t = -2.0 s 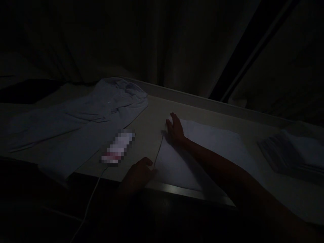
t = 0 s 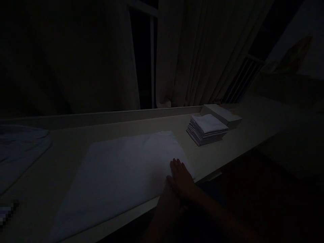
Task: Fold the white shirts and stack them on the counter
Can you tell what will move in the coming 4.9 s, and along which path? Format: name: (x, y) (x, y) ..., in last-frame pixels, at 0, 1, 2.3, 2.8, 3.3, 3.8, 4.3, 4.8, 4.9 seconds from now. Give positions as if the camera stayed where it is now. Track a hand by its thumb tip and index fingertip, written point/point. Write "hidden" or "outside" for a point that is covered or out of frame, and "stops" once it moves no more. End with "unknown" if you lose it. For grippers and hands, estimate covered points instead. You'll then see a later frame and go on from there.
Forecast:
right hand: (169, 178)/(171, 163) (163, 139)/(169, 134) (128, 153)/(131, 142) (104, 161)/(111, 148) (66, 207)/(73, 182) (143, 150)/(146, 142) (160, 136)/(163, 130) (187, 175)/(183, 163) (188, 174)/(184, 163)

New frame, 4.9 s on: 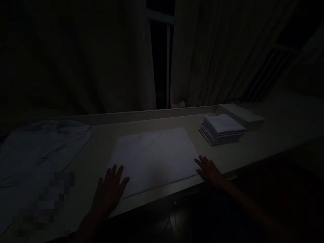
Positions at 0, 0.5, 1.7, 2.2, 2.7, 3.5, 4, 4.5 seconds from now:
white shirt: (154, 159) (154, 159) (157, 173) (157, 173) (159, 177) (150, 173) (149, 164) (153, 169)
left hand: (124, 180)/(122, 169) (122, 207)/(115, 189) (97, 228)/(110, 207) (96, 232)/(109, 213) (94, 231)/(106, 210) (55, 178)/(51, 170) unknown
right hand: (199, 172)/(196, 161) (196, 183)/(195, 164) (211, 181)/(203, 175) unknown

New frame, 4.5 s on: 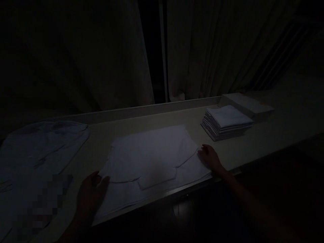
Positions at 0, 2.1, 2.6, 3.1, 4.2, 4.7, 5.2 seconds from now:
white shirt: (152, 167) hidden hidden (160, 163) (159, 163) (159, 161) (162, 162)
right hand: (200, 151)/(202, 145) (176, 153)/(176, 151) (174, 153)/(174, 150) (162, 173)/(159, 171) (111, 178)/(110, 166) (123, 160)/(124, 156) (122, 162)/(123, 162)

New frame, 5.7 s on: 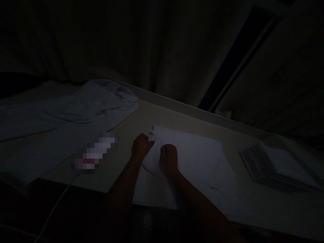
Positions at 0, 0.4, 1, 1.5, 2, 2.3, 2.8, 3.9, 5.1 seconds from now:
white shirt: (188, 169) (188, 170) (189, 169) (187, 169) (186, 169) (187, 169) (179, 174) (180, 170) (178, 171)
left hand: (154, 142)/(148, 139) (150, 141)/(149, 138) (158, 133)/(154, 133) (158, 132)/(154, 132) (155, 129)/(149, 123) (155, 148)/(147, 140) (142, 158)/(143, 154) (149, 142)/(147, 144) (151, 144)/(149, 146)
right hand: (164, 148)/(162, 148) (165, 148)/(162, 149) (164, 148)/(162, 149) (163, 148)/(162, 148) (161, 148)/(160, 146) (161, 148)/(162, 146) (158, 128)/(157, 124) (163, 131)/(162, 126) (156, 130)/(154, 129)

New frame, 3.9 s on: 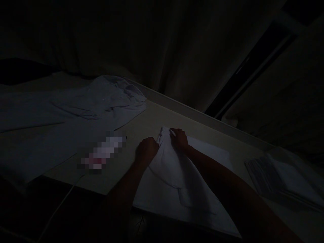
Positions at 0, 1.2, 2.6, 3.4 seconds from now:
left hand: (157, 145)/(155, 146) (159, 146)/(156, 148) (150, 166)/(143, 161) (189, 177)/(186, 159)
right hand: (171, 134)/(171, 129) (165, 132)/(163, 131) (172, 134)/(174, 127) (218, 189)/(222, 176)

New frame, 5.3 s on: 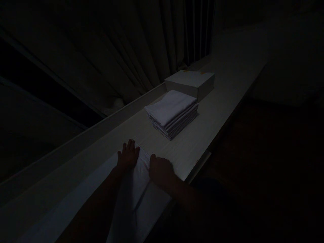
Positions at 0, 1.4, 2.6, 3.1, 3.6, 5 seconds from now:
white shirt: (104, 206) (96, 233) (96, 233) (93, 240) (89, 241) outside
right hand: (152, 168)/(152, 163) (151, 197)/(144, 182) (155, 231)/(142, 212) (134, 234)/(125, 232) (103, 222)/(107, 216) outside

